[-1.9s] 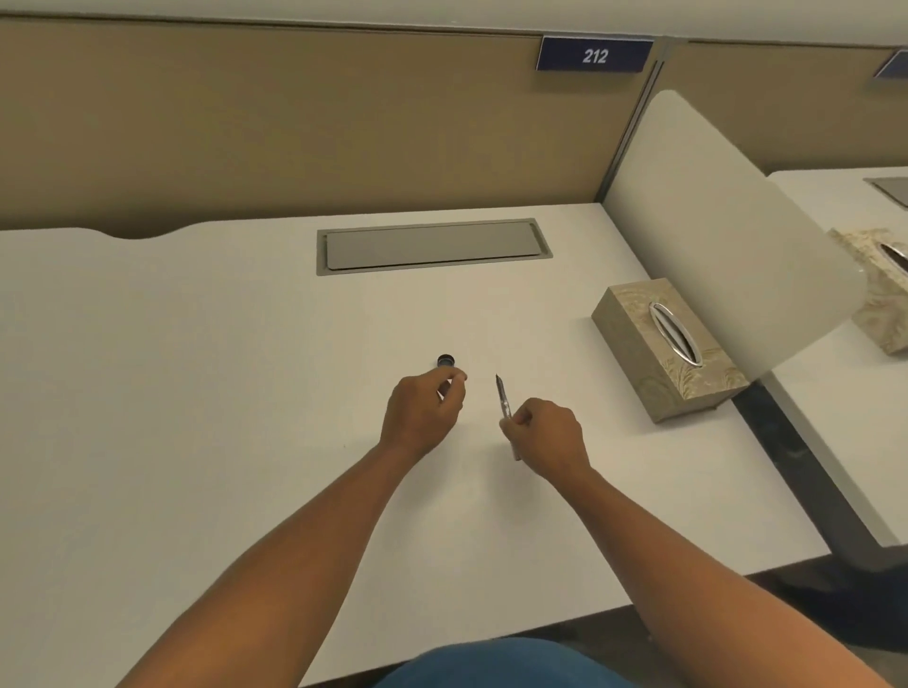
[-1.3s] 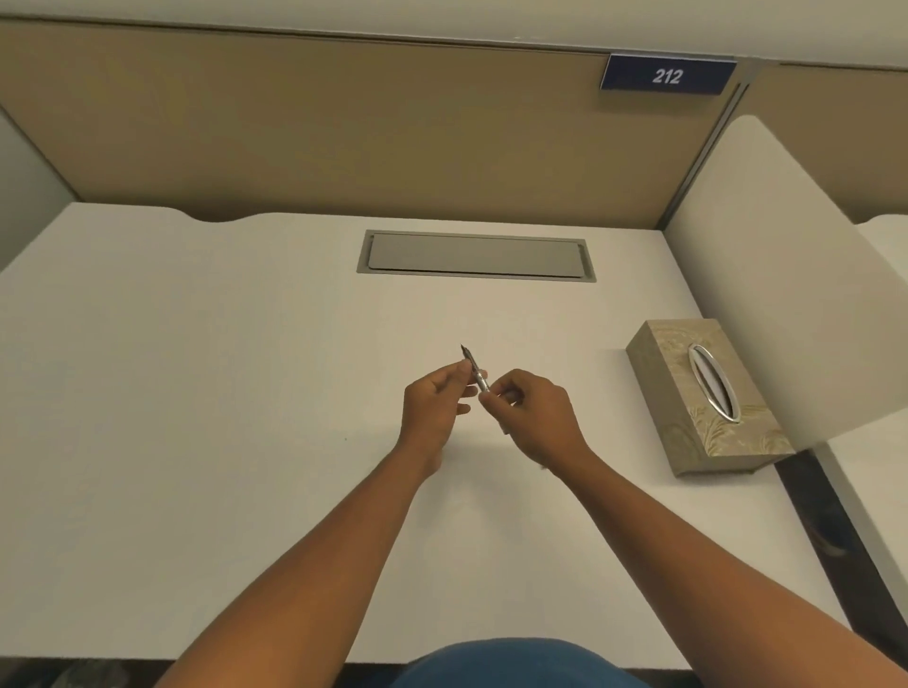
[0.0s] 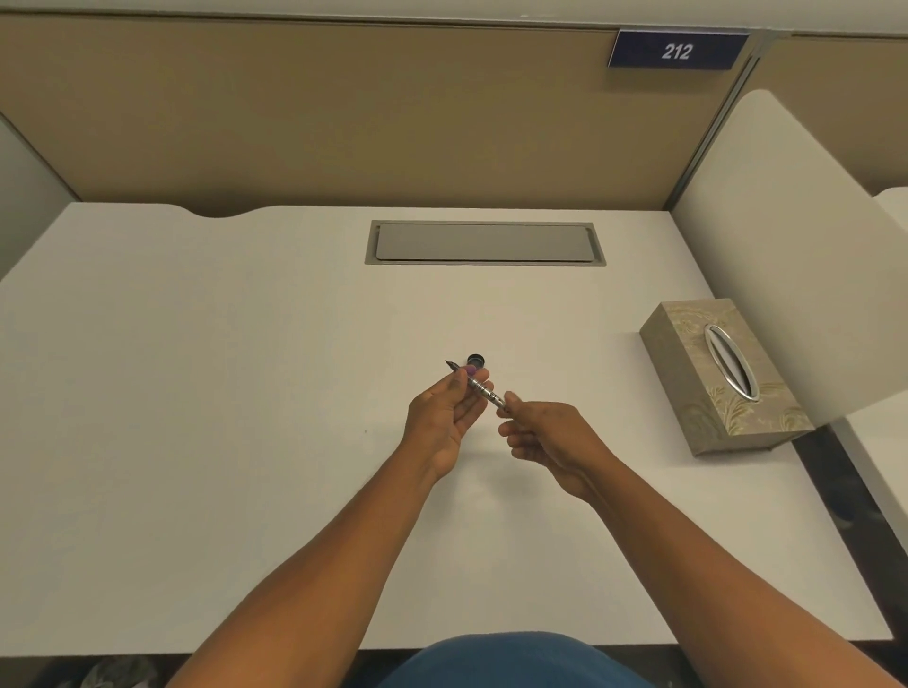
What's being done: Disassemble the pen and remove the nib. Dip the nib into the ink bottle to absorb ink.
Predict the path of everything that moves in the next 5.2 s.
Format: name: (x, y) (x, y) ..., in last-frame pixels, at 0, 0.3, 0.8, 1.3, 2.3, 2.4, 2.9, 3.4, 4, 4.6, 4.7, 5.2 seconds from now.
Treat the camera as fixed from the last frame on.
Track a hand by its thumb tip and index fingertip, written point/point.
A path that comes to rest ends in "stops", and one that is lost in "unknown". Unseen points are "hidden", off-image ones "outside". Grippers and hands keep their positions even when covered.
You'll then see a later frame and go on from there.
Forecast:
fountain pen nib section with red-tipped converter: (468, 377) (473, 376) (478, 380) (481, 389) (491, 396) (490, 396) (482, 396) (482, 400) (486, 403) (465, 402) (463, 402) (468, 428)
silver pen barrel: (498, 401) (504, 402) (512, 406) (514, 411) (520, 421) (520, 422) (516, 427) (511, 425) (527, 442) (548, 444) (547, 444) (524, 457)
left hand: (464, 373)/(477, 372) (469, 371)/(482, 370) (475, 379)/(487, 377) (476, 386)/(489, 384) (485, 389)/(497, 390) (484, 389)/(496, 390) (475, 388)/(488, 389) (475, 393)/(487, 392) (478, 396)/(490, 394) (447, 388)/(459, 388) (446, 390)/(458, 389) (452, 410)/(465, 410)
right hand: (505, 394)/(495, 417) (510, 401)/(503, 413) (520, 415)/(517, 418) (517, 423)/(519, 423) (527, 426)/(516, 438) (521, 429)/(520, 434) (518, 416)/(507, 436) (509, 429)/(506, 438) (519, 421)/(505, 439) (542, 439)/(536, 448) (543, 437)/(543, 455) (522, 447)/(525, 455)

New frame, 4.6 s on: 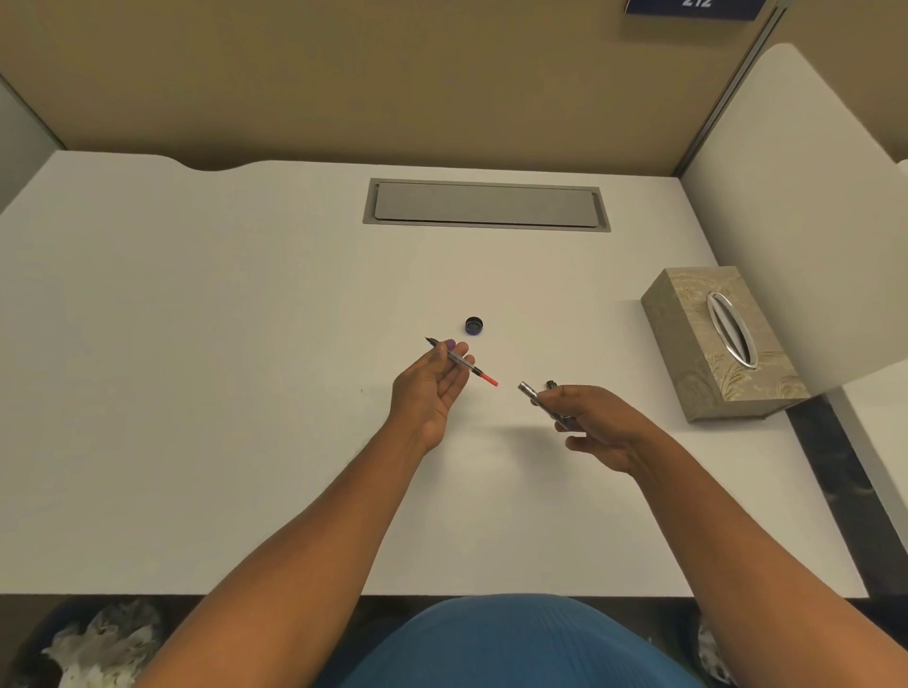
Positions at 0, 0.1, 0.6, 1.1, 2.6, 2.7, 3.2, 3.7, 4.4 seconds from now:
fountain pen nib section with red-tipped converter: (463, 362) (461, 362) (465, 387) (460, 397) (476, 345) (472, 347) (469, 349) (450, 343) (446, 341)
silver pen barrel: (545, 404) (544, 405) (520, 419) stops
left hand: (445, 348)/(457, 348) (444, 349)/(456, 349) (450, 369)/(462, 370) (443, 379)/(455, 378) (392, 322)/(405, 332) (402, 323)/(414, 331) (415, 338)/(427, 333) (433, 350)/(442, 337) (446, 340)/(455, 335)
right hand: (539, 400)/(532, 408) (540, 398)/(539, 416) (518, 409)/(521, 417) (516, 408)/(523, 417) (502, 340)/(497, 348) (498, 342)/(494, 348) (487, 338)/(484, 343) (453, 321)/(455, 332) (446, 317)/(449, 321)

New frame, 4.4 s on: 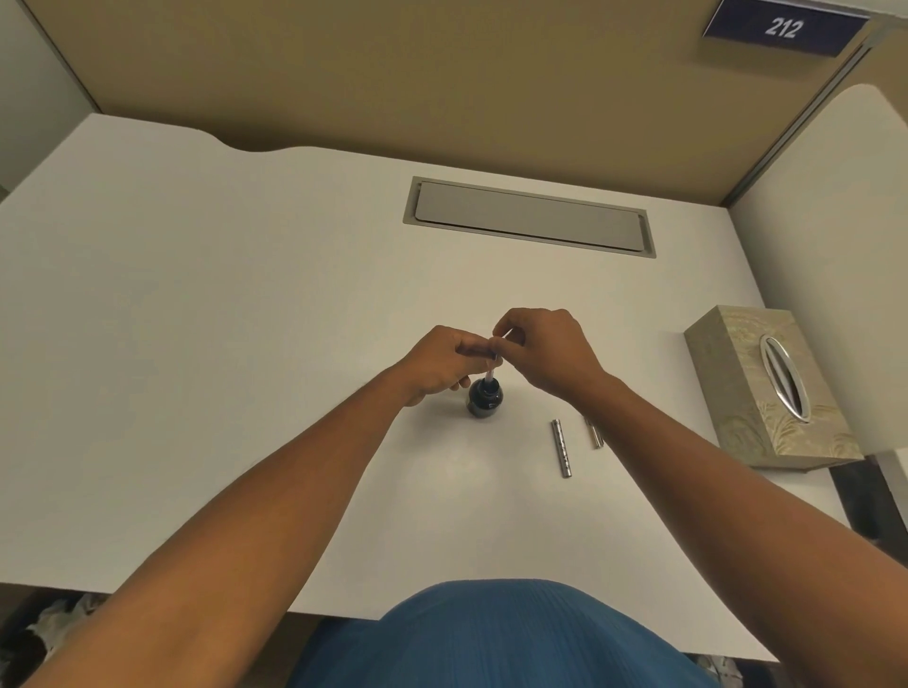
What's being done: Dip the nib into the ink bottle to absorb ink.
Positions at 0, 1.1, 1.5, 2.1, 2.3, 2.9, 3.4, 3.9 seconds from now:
right hand: (496, 337)/(497, 341) (495, 336)/(503, 349) (500, 338)/(503, 348) (498, 339)/(512, 353) (498, 340)/(512, 352) (503, 337)/(506, 348) (500, 339)/(516, 352) (507, 341)/(504, 347)

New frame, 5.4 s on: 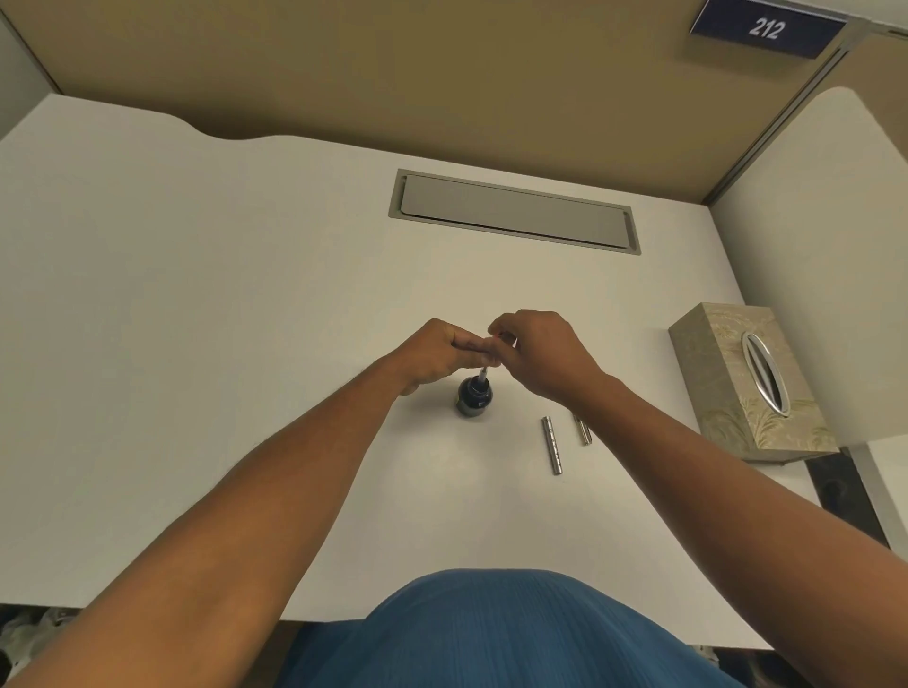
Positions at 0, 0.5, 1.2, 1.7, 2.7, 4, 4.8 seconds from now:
right hand: (492, 334)/(493, 333) (496, 341)/(494, 347) (496, 348)/(493, 355) (494, 338)/(489, 335) (499, 345)/(493, 349) (494, 351)/(484, 356) (492, 355)/(483, 356)

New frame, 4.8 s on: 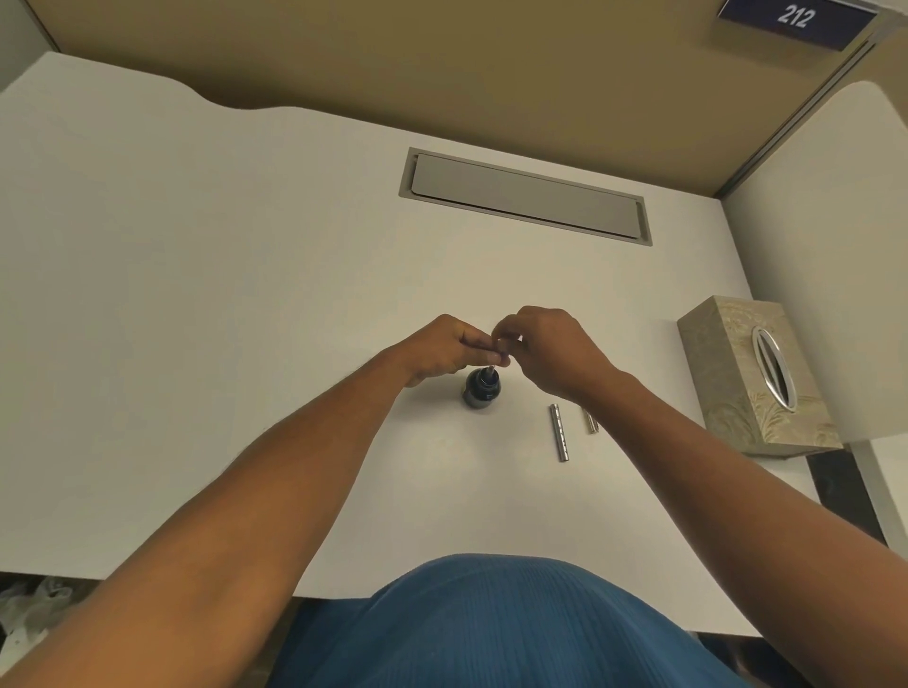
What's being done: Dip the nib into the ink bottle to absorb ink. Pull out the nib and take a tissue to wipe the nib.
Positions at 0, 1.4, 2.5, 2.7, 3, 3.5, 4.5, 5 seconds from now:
fountain pen nib section with red-tipped converter: (494, 359) (493, 357) (496, 359) (511, 359) (519, 367) (528, 365) (529, 381) (562, 345)
left hand: (498, 357)/(507, 355) (493, 353)/(503, 350) (491, 355)/(500, 343) (487, 341)/(493, 337) (465, 327)/(475, 334) (454, 339)/(464, 345) (486, 323)/(495, 332) (545, 367)/(547, 378)
right hand: (506, 339)/(496, 340) (500, 334)/(504, 343) (510, 332)/(513, 338) (530, 342)/(526, 345) (550, 354)/(545, 359) (566, 356)/(558, 359) (562, 384)/(551, 381) (589, 378)/(588, 372)

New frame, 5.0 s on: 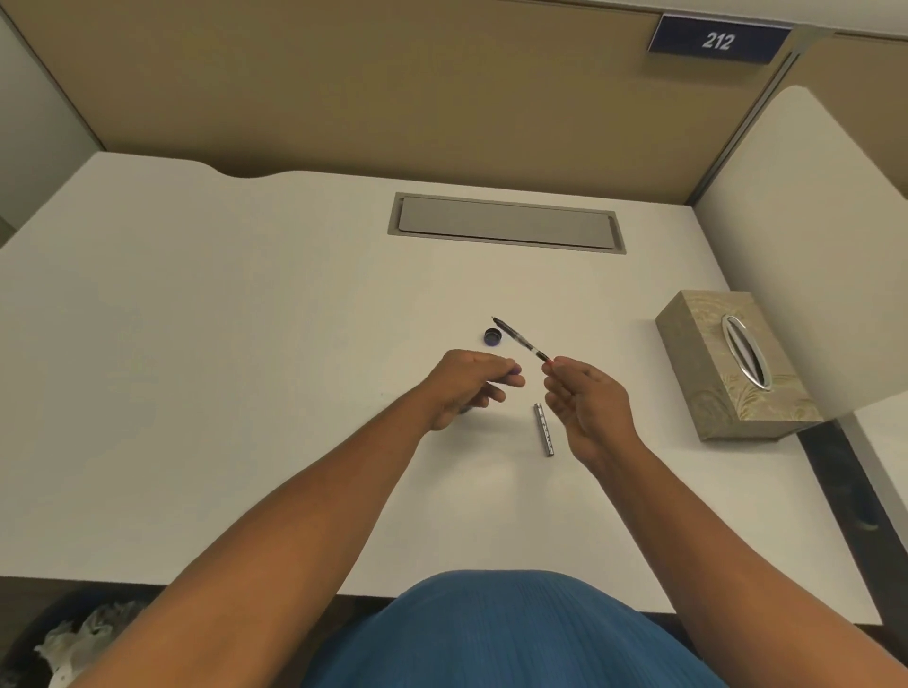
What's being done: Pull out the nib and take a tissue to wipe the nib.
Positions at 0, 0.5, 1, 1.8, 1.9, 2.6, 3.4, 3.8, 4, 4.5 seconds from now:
fountain pen nib section with red-tipped converter: (524, 342) (532, 349) (532, 354) (522, 355) (520, 350) (594, 330) (613, 332) (605, 334) (596, 336) (588, 337)
white tissue: hidden hidden hidden hidden hidden hidden (735, 328) (754, 312) (737, 307) (662, 296)
left hand: (511, 363)/(517, 374) (522, 340)/(535, 342) (528, 344)/(536, 349) (521, 344)/(523, 348) (518, 341)/(521, 345) (595, 316)/(594, 324) (615, 317)/(612, 329) (607, 319)/(605, 330) (598, 321)/(596, 331) (587, 329)/(594, 331)
right hand: (551, 369)/(551, 364) (547, 382)/(541, 378) (568, 387)/(568, 379) (551, 404)/(547, 411) (553, 388)/(546, 396) (750, 318)/(739, 327) (731, 332)/(743, 341) (761, 295)/(754, 302) (747, 285)/(739, 298) (699, 278)/(694, 284)

